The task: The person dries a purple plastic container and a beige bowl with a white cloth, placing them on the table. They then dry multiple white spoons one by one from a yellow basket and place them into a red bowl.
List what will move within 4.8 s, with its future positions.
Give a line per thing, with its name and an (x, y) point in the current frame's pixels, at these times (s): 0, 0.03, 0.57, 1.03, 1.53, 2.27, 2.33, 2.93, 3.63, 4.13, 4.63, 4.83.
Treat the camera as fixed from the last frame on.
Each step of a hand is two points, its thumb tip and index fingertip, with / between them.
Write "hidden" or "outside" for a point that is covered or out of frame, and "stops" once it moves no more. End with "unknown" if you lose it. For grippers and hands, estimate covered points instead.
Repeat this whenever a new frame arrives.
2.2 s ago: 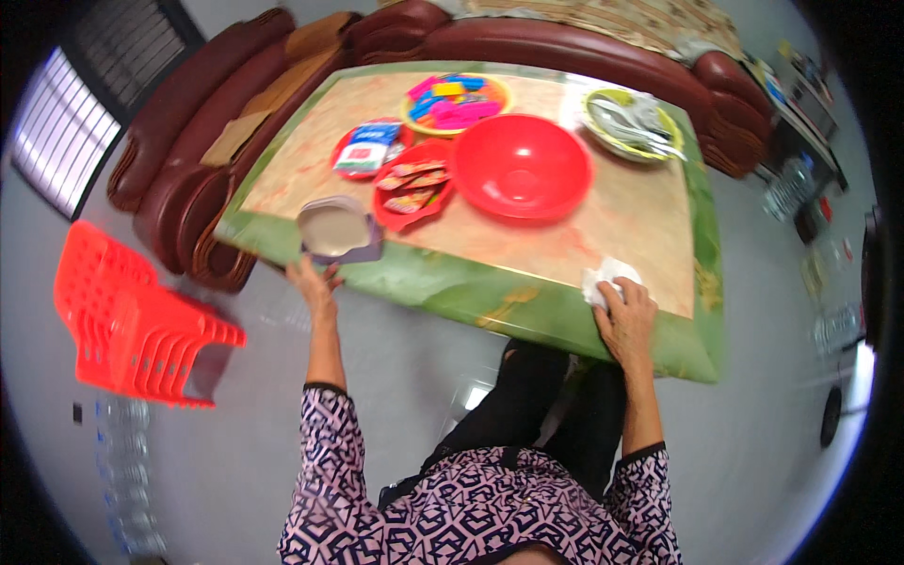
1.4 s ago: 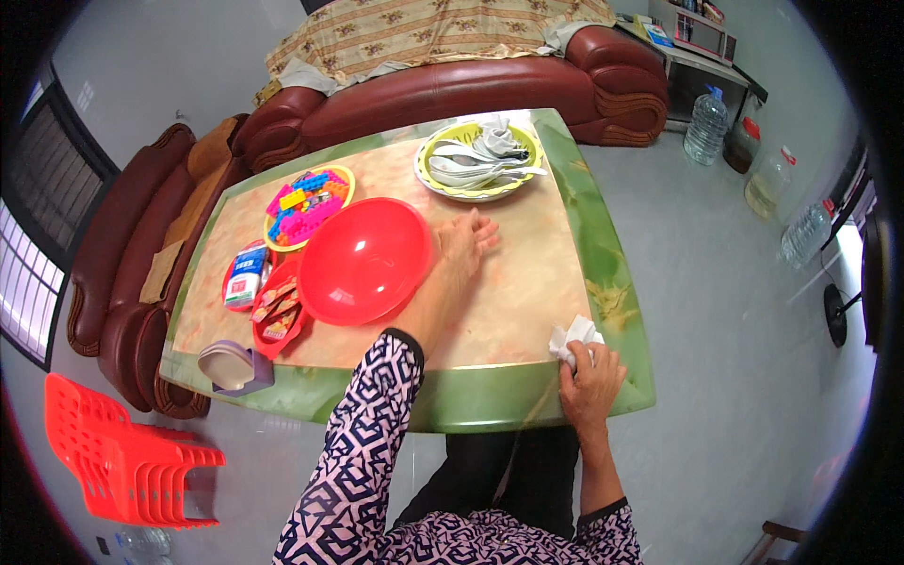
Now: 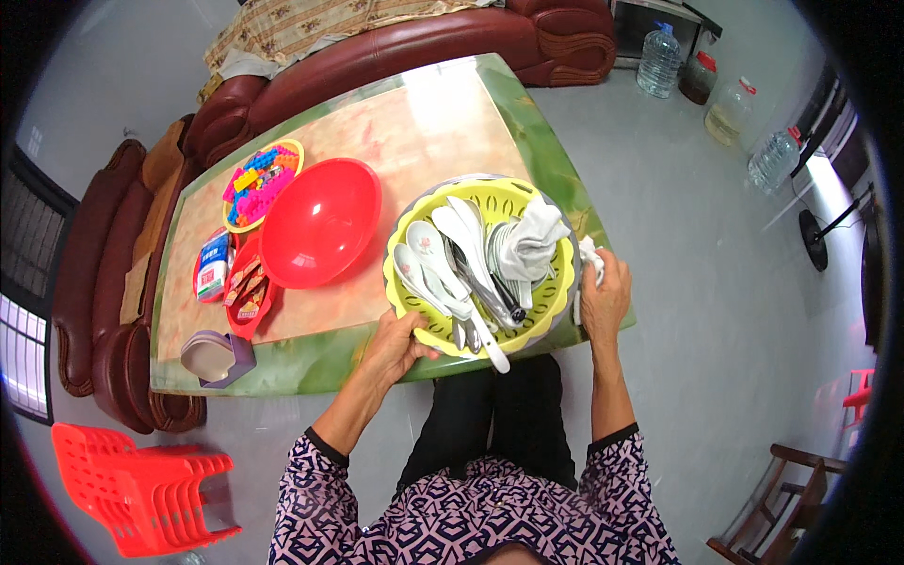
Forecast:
yellow basket of spoons: (480, 266) (479, 272) (473, 282) (472, 282) (484, 260) stops
large red bowl: (321, 223) (321, 223) (321, 223) (321, 223) (321, 223) (321, 223) (321, 223) (321, 223) (321, 223) (329, 254) (323, 272) (323, 272)
bunched white-grey cloth: (531, 239) (532, 244) (524, 260) (529, 265) (537, 252) (542, 251) (543, 252) (535, 249) (524, 252) (531, 253) (513, 285) (509, 285)
white ceramic spoon with flower print: (431, 254) (430, 258) (428, 265) (429, 257) (445, 232) (451, 226) (450, 226) (442, 232) stops
left hand: (425, 316)/(433, 303) (423, 321)/(431, 307) (403, 308)/(388, 318) (399, 295)/(385, 307) (405, 258)/(386, 267) (410, 255)/(401, 264) (410, 255)/(402, 262) (410, 266)/(406, 273) (362, 266)/(372, 277) (327, 303)/(341, 298) (348, 357)/(362, 359) (400, 355)/(397, 352)
right hand: (592, 265)/(600, 250) (588, 265)/(595, 249) (584, 263)/(583, 252) (565, 267)/(573, 267) (574, 247)/(575, 253) (569, 276)/(579, 253) (567, 275)/(577, 251) (573, 243)/(571, 221) (543, 267)/(531, 235) (544, 255)/(541, 237) (535, 279)/(529, 264) (533, 277)/(527, 264)

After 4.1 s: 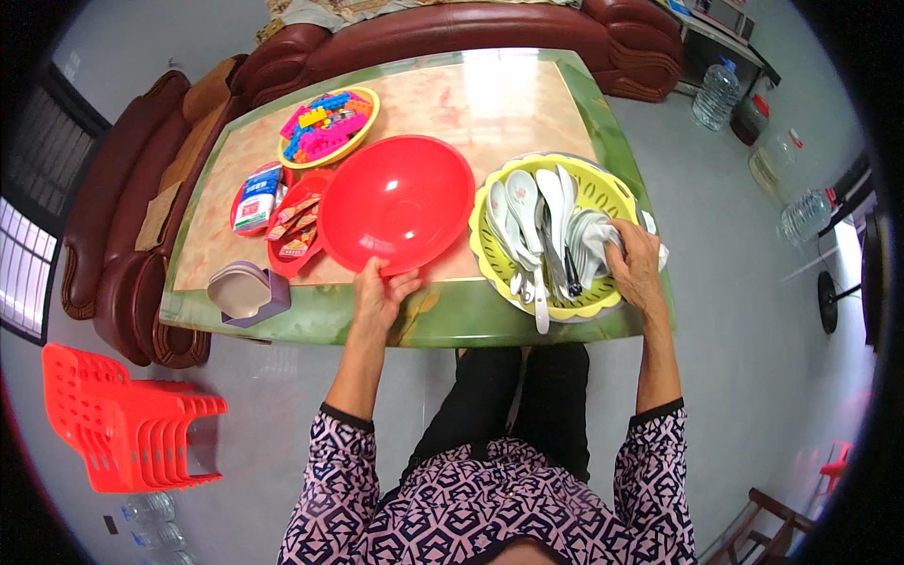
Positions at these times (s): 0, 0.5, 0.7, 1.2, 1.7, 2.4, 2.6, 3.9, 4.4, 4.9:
yellow basket of spoons: (555, 237) (555, 237) (555, 237) (555, 237) (558, 233) (564, 234) (556, 232) (548, 266) (542, 221) (543, 144)
bunched white-grey cloth: (603, 240) (584, 265) (580, 263) (581, 258) (577, 261) (643, 394) hidden hidden hidden hidden
white ceramic spoon with flower print: (524, 203) (524, 203) (524, 203) (524, 203) (524, 203) (530, 204) (523, 202) (510, 245) (501, 227) (513, 148)
red plastic stool: hidden hidden hidden hidden hidden hidden hidden (739, 388) (754, 267) (712, 182)
left hand: (381, 256)/(394, 253) (401, 313)/(412, 318) (453, 319)/(449, 316) (473, 300)/(471, 297) (511, 261)/(529, 263) (513, 255)/(533, 257) (500, 256)/(524, 259) (487, 321)/(492, 322) (540, 298)/(530, 302) (563, 203)/(546, 220)
right hand: (610, 245)/(610, 228) (600, 266)/(597, 251) (598, 264)/(595, 250) (595, 258)/(596, 247) (588, 258)/(591, 250) (647, 379)/(645, 380) (586, 443)/(591, 443) (693, 454)/(698, 457) (738, 346)/(742, 350) (707, 258)/(712, 264)

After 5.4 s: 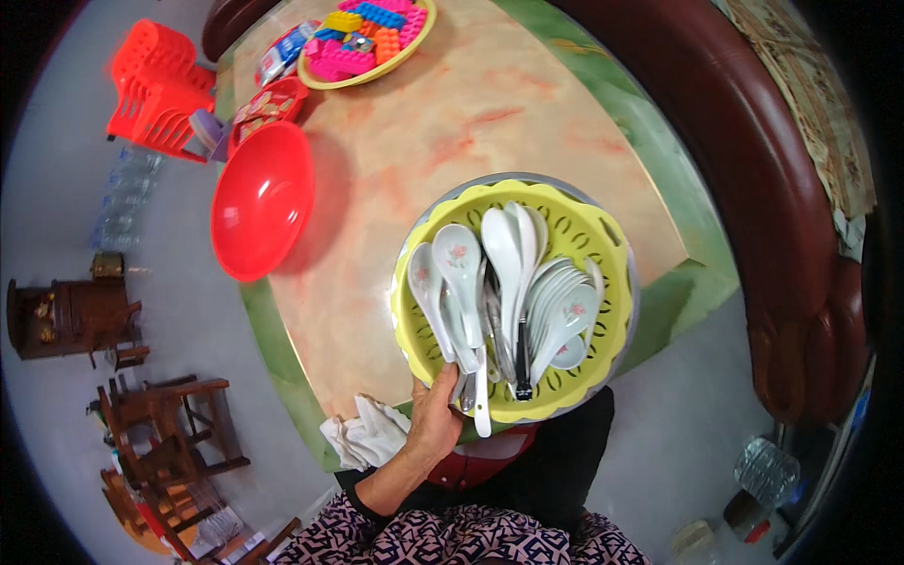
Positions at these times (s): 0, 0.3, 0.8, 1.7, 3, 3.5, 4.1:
yellow basket of spoons: (513, 299) (513, 302) (513, 302) (513, 302) (522, 279) (528, 273) (525, 290)
large red bowl: (263, 202) (263, 202) (263, 202) (263, 202) (326, 331) (331, 324) (321, 348)
crumpled white cloth: (367, 434) (360, 438) (345, 417) (518, 448) (647, 257) stops
bunched white-grey cloth: hidden hidden hidden (530, 467) (586, 375) (576, 375) (550, 412)
white ceramic spoon with flower print: (460, 273) (462, 270) (462, 270) (462, 270) (462, 270) (477, 271) (479, 290)
red plastic stool: (480, 459) (471, 455) (462, 458) hidden hidden hidden hidden
left hand: (444, 361)/(445, 339) (421, 427)/(401, 389) (359, 437)/(358, 417) (495, 497)/(516, 446) (310, 381)/(321, 360) (307, 386)/(296, 365) (426, 347)/(404, 352)
right hand: (556, 462)/(557, 468) (554, 443)/(555, 450) (554, 433)/(553, 440) (532, 460)/(548, 443) (591, 339)/(599, 308) (583, 344)/(582, 317) (565, 377)/(577, 350)

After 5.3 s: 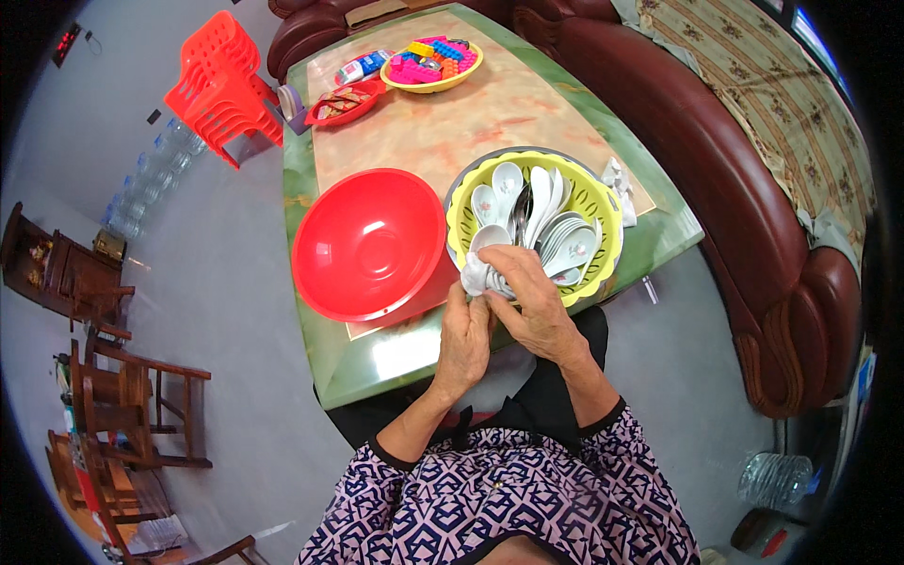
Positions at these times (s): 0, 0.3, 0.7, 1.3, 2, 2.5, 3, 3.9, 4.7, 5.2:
bunched white-grey cloth: (482, 275) (499, 245) (483, 320) (509, 253) (487, 264) (458, 299) (476, 346) (502, 324) (463, 304) (497, 255)
white ceramic spoon with flower print: (489, 247) (483, 275) (471, 271) (489, 294) (479, 280) (440, 271) (463, 282) (475, 288) (485, 305) (492, 316)
left hand: (483, 289)/(486, 290) (488, 297)/(491, 292) (449, 299)/(469, 283) (476, 282)/(496, 268) (460, 288)/(478, 274) (420, 291)/(445, 276) (433, 297)/(470, 288) (467, 318)/(481, 307) (464, 318)/(478, 312) (475, 327)/(490, 319)
right hand: (491, 294)/(487, 256) (498, 260)/(505, 230) (474, 319)/(476, 296) (496, 263)/(510, 230) (485, 273)/(496, 251) (455, 298)/(459, 269) (473, 346)/(473, 322) (495, 329)/(501, 297) (467, 318)/(476, 274) (497, 255)/(496, 240)

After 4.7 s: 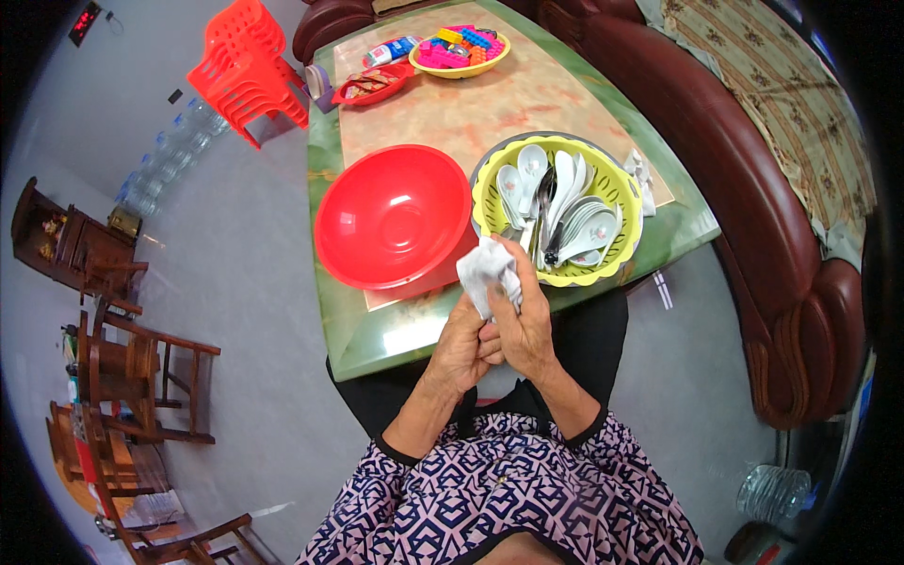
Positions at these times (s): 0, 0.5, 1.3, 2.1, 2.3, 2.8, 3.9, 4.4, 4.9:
bunched white-grey cloth: (487, 273) (523, 229) (470, 288) (466, 297) (466, 294) (463, 285) (487, 347) (489, 328) (486, 328)
white ceramic spoon with flower print: (510, 275) (517, 286) (484, 248) (452, 258) (465, 257) (453, 253) (411, 229) (418, 236) (409, 249)
left hand: (487, 289)/(500, 285) (498, 298)/(513, 292) (463, 288)/(474, 267) (423, 275)/(467, 263) (428, 280)/(476, 272) (425, 276)/(470, 259) (396, 246)/(393, 228) (406, 237)/(392, 231) (430, 282)/(410, 277)
right hand: (491, 287)/(502, 244) (523, 227)/(522, 215) (479, 294)/(484, 258) (462, 300)/(460, 276) (469, 299)/(464, 277) (456, 294)/(459, 265) (488, 351)/(484, 332) (491, 332)/(488, 314) (488, 330)/(487, 314)

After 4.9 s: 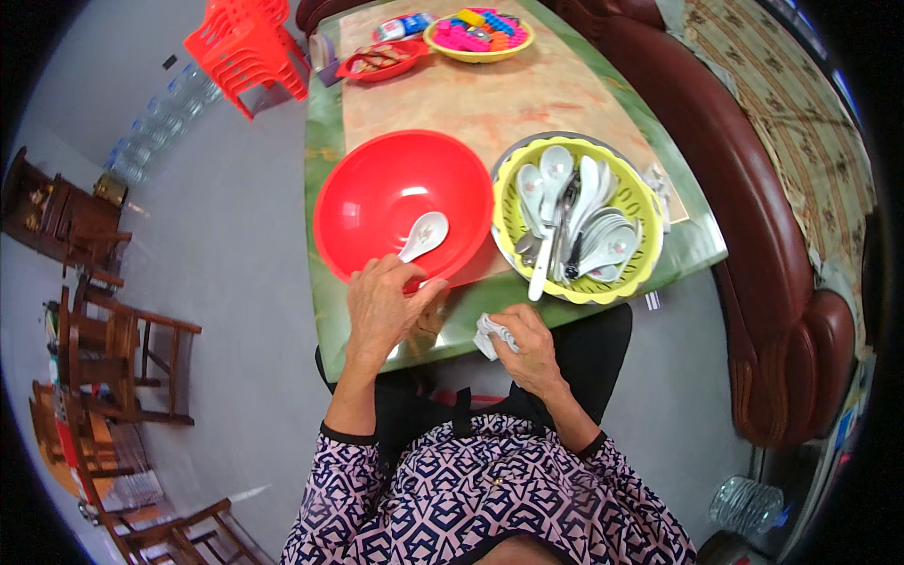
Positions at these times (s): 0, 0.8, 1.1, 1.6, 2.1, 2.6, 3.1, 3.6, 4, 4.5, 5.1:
bunched white-grey cloth: (493, 335) (492, 346) (494, 346) (546, 357) (527, 293) (548, 254) (550, 257) (525, 304) (515, 278) (506, 360) (501, 273)
white ceramic spoon with flower print: (554, 175) (547, 172) (544, 174) (540, 208) (524, 265) (534, 293) (531, 300) (522, 275) (506, 273) (496, 281) (497, 307)
left hand: (439, 284)/(417, 277) (536, 213)/(520, 203) (527, 202)/(510, 193) (506, 254)/(527, 248) (508, 324)/(523, 308) (518, 341)/(536, 316) (521, 267)/(549, 261) (488, 275)/(518, 269) (488, 277)/(506, 254) (472, 277)/(492, 254) (478, 283)/(495, 257)
right hand: (494, 338)/(495, 321) (494, 351)/(490, 329) (496, 353)/(491, 330) (549, 357)/(557, 333) (521, 307)/(529, 274) (539, 271)/(555, 241) (544, 272)/(564, 246) (522, 311)/(532, 290) (511, 285)/(520, 261) (505, 370)/(505, 349) (508, 283)/(515, 261)

